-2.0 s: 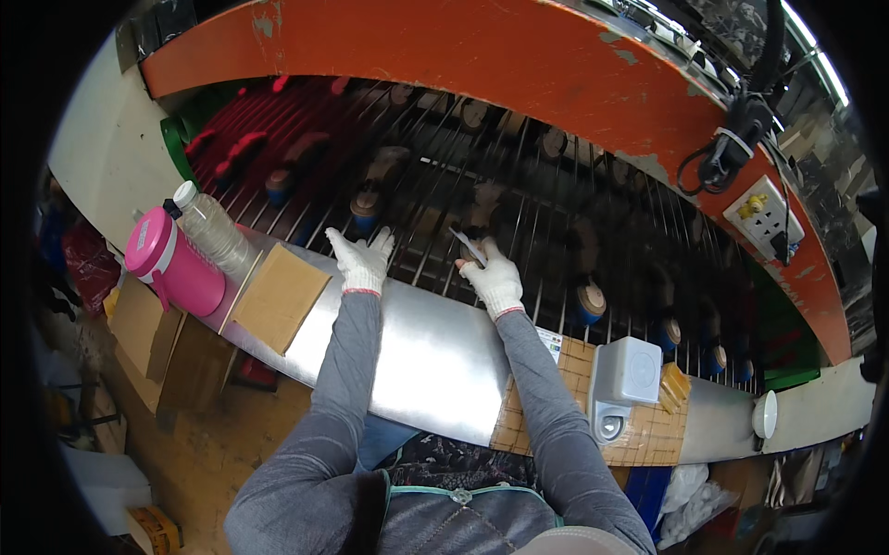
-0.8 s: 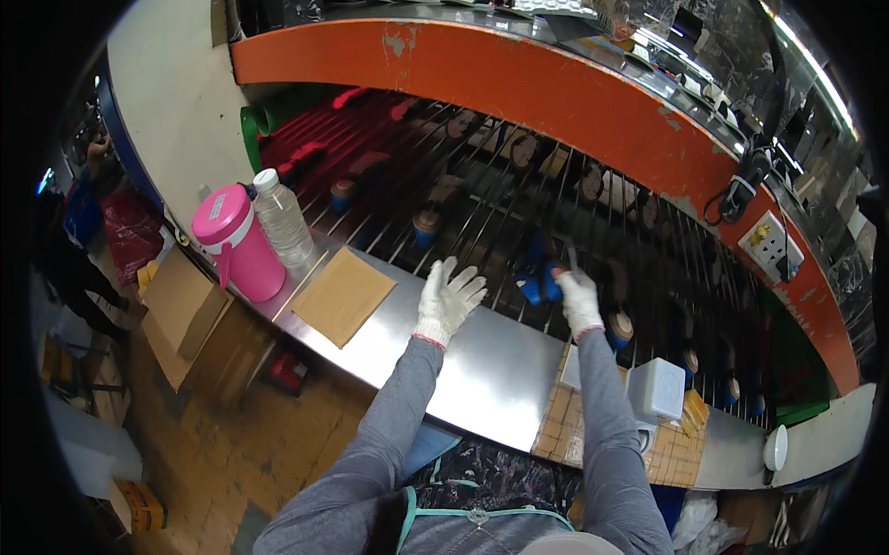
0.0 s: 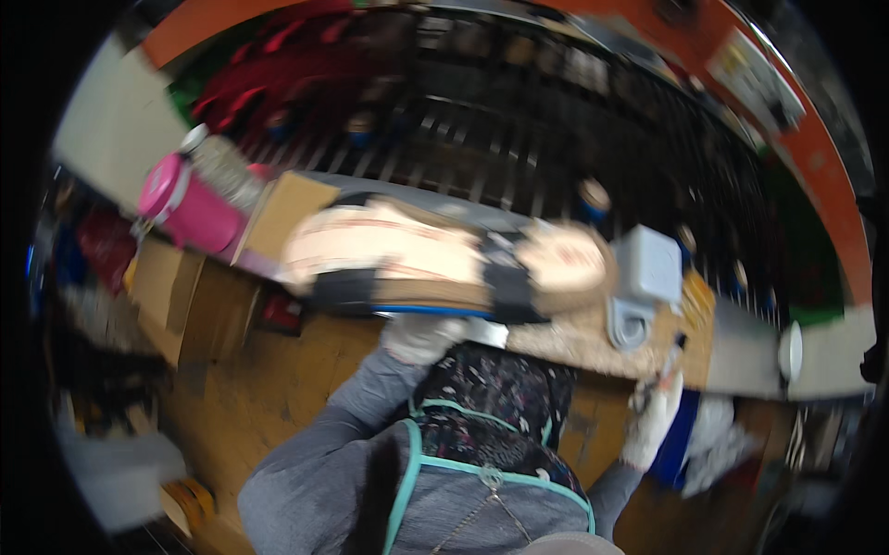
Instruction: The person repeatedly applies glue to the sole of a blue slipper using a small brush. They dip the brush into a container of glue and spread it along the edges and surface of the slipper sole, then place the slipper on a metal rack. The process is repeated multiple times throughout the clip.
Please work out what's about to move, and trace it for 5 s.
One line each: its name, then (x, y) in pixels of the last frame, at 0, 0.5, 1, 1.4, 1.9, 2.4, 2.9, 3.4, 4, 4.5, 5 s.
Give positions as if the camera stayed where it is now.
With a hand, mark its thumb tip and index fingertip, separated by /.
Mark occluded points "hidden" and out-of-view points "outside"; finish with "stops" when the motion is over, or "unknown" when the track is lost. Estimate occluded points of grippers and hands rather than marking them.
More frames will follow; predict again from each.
small white glue brush: (672, 359) (637, 346) (645, 341) (656, 339) (636, 337) (636, 349) (660, 296) (585, 253) (597, 232) (597, 252) (599, 260)
black-strapped slipper on blue last: (444, 264) (359, 157) (373, 156) (359, 180) (366, 207) (390, 217) (552, 270) (539, 270) (534, 268) (534, 274) (539, 277)
left hand: (414, 282)/(452, 264) (373, 232)/(368, 145) (401, 240)/(395, 140) (385, 235)/(384, 161) (408, 225)/(385, 179) (432, 216)/(409, 184) (556, 266)/(554, 233) (529, 272)/(539, 264) (522, 275)/(531, 268) (524, 277)/(536, 269) (529, 279)/(544, 268)
right hand: (666, 375)/(662, 366) (644, 366)/(649, 367) (657, 365)/(659, 363) (665, 363)/(666, 363) (644, 363)/(648, 361) (648, 359)/(643, 366) (664, 324)/(680, 312) (592, 282)/(595, 268) (614, 260)/(623, 242) (619, 276)/(625, 256) (626, 281)/(632, 258)

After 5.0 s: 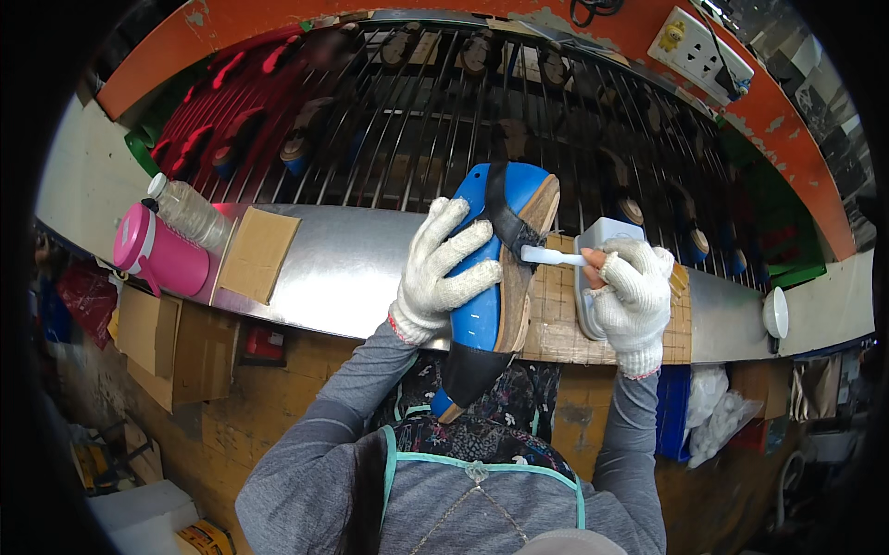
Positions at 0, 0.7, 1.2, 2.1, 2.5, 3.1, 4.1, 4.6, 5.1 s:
small white glue brush: (554, 257) (539, 297) (531, 313) (537, 265) (534, 282) (532, 316) (528, 284) (529, 303) (538, 260)
black-strapped slipper on blue last: (497, 282) (485, 279) (480, 268) (484, 276) (482, 269) (483, 259) (467, 241) (474, 235) (486, 234)
left hand: (490, 284)/(500, 273) (490, 280)/(468, 252) (477, 266)/(478, 258) (474, 274)/(491, 274) (474, 265)/(488, 265) (479, 247)/(483, 234) (469, 232)/(459, 207) (475, 225)/(463, 191) (477, 219)/(470, 184)
right hand: (584, 273)/(587, 250) (562, 301)/(559, 289) (546, 334)/(544, 322) (564, 297)/(572, 273) (559, 302)/(563, 284) (549, 332)/(553, 317) (542, 314)/(544, 304) (534, 325)/(542, 310) (543, 294)/(540, 287)

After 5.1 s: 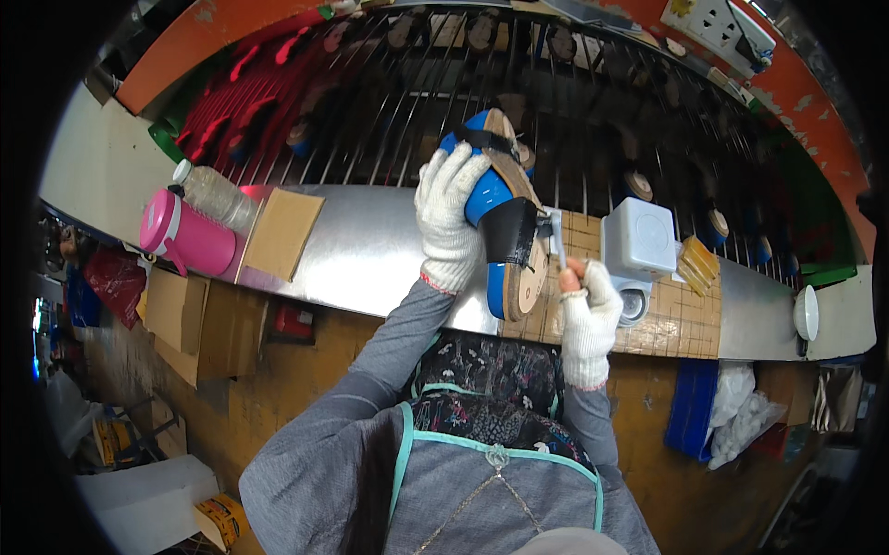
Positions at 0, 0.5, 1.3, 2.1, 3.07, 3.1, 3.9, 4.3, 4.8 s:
small white glue brush: (558, 239) (541, 281) (549, 266) (538, 214) (565, 230) (563, 219) (580, 319) (661, 323) (636, 316)
black-strapped slipper on blue last: (504, 211) (493, 208) (504, 215) (523, 234) (526, 306) (527, 301) (510, 292) (437, 253) (428, 256)
left hand: (496, 195)/(486, 160) (477, 200)/(474, 160) (492, 204)/(485, 163) (509, 312)/(536, 269) (499, 372)/(544, 325) (500, 371)/(546, 324) (483, 366)/(533, 323) (419, 221)/(473, 223) (406, 227)/(461, 224)
right hand: (563, 274)/(560, 267) (550, 311)/(552, 303) (555, 291)/(562, 275) (555, 234)/(558, 212) (579, 251)/(583, 237) (581, 244)/(584, 229) (603, 317)/(600, 311) (661, 343)/(661, 339) (649, 338)/(654, 338)

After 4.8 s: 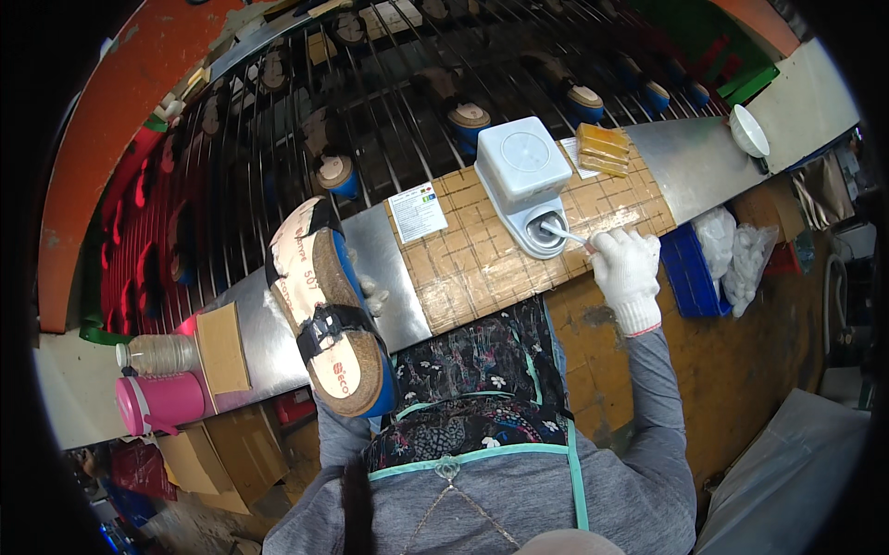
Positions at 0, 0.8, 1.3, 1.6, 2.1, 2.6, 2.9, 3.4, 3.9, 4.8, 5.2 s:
small white glue brush: (567, 236) (441, 244) (407, 209) (414, 217) (435, 239) (424, 246) (407, 224) (413, 236) (430, 262) (451, 288) (440, 273)
black-strapped slipper on blue last: (331, 305) (405, 275) (394, 283) (398, 283) (399, 279) (385, 273) (379, 271) (379, 262) (373, 256) (371, 258) (364, 255)
left hand: (296, 294)/(342, 258) (355, 268)/(405, 239) (376, 287)/(381, 249) (378, 289)/(384, 248) (358, 262)/(393, 243) (324, 234)/(373, 221) (328, 241)/(373, 226) (330, 237)/(372, 223) (318, 226)/(353, 204) (311, 226)/(351, 209) (313, 222)/(347, 215)
right hand: (592, 250)/(597, 247) (466, 257)/(468, 240) (441, 224)/(445, 208) (446, 222)/(446, 205) (462, 235)/(460, 219) (445, 258)/(450, 243) (441, 232)/(446, 216) (445, 242)/(444, 224) (455, 269)/(463, 251) (465, 296)/(471, 283) (471, 280)/(475, 266)

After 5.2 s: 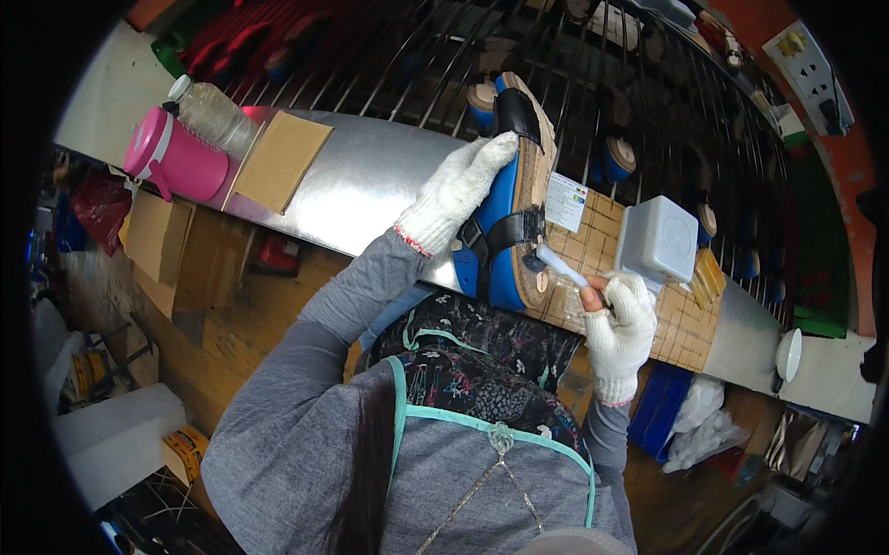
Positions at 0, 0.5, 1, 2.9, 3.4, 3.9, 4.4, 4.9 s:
small white glue brush: (561, 266) (558, 265) (547, 271) (552, 133) (583, 113) (501, 83) (489, 72) (555, 85)
black-strapped slipper on blue last: (511, 197) (512, 200) (503, 240) (503, 172) (460, 176) (387, 54) (350, 53) (347, 45)
black-strapped slipper on blue last: (485, 89) (485, 89) (485, 89) (485, 89) (485, 89) (485, 89) (467, 82) (491, 96)
left hand: (511, 137)/(515, 151) (512, 130)/(521, 158) (528, 163)/(545, 186) (494, 144)/(477, 145) (423, 142)/(458, 160) (358, 51)/(388, 55) (313, 76)/(339, 87) (407, 75)/(424, 81)
right hand: (581, 293)/(592, 285) (577, 283)/(587, 271) (564, 278)/(570, 256) (492, 209)/(551, 185) (557, 121)/(561, 137) (464, 92)/(491, 102) (458, 99)/(489, 103) (523, 103)/(523, 103)

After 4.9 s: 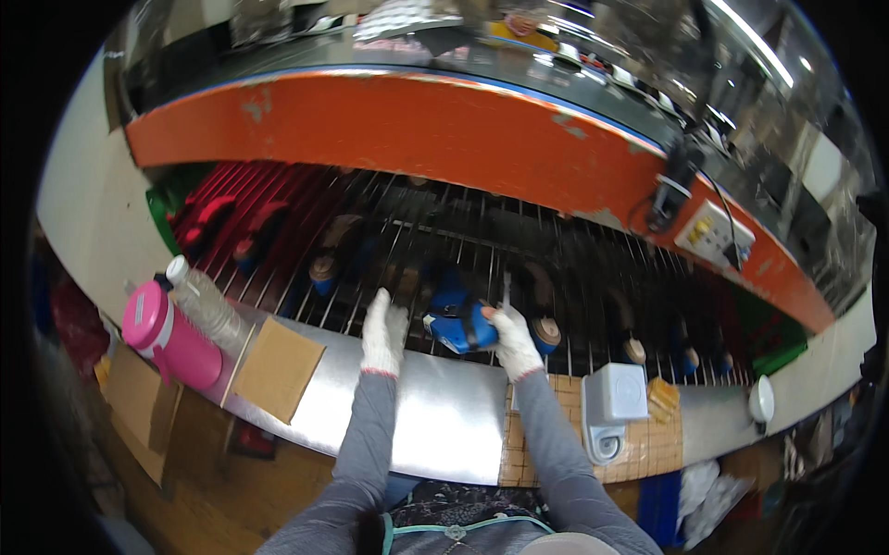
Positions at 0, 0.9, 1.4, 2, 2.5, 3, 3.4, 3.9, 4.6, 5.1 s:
small white glue brush: (506, 290) (624, 459) (610, 448) (608, 456) (576, 423) (587, 376) (579, 394) (586, 406) (575, 410) (569, 409)
black-strapped slipper on blue last: (456, 311) (438, 398) (382, 393) (508, 430) (538, 423) (533, 428) (535, 426) (544, 426) (536, 419) (534, 419)
left hand: (381, 291)/(393, 292) (413, 435)/(411, 358) (410, 398)/(395, 371) (484, 416)/(479, 399) (522, 417)/(531, 411) (519, 428)/(530, 428) (519, 424)/(533, 422) (527, 415)/(542, 414) (521, 410)/(536, 412) (517, 405)/(531, 407)
right hand: (482, 313)/(481, 309) (627, 478)/(631, 478) (618, 470)/(624, 464) (616, 466)/(609, 469) (578, 442)/(584, 428) (595, 401)/(602, 391) (594, 412)/(604, 400) (603, 417)/(611, 407) (595, 433)/(608, 420) (591, 429)/(599, 416)

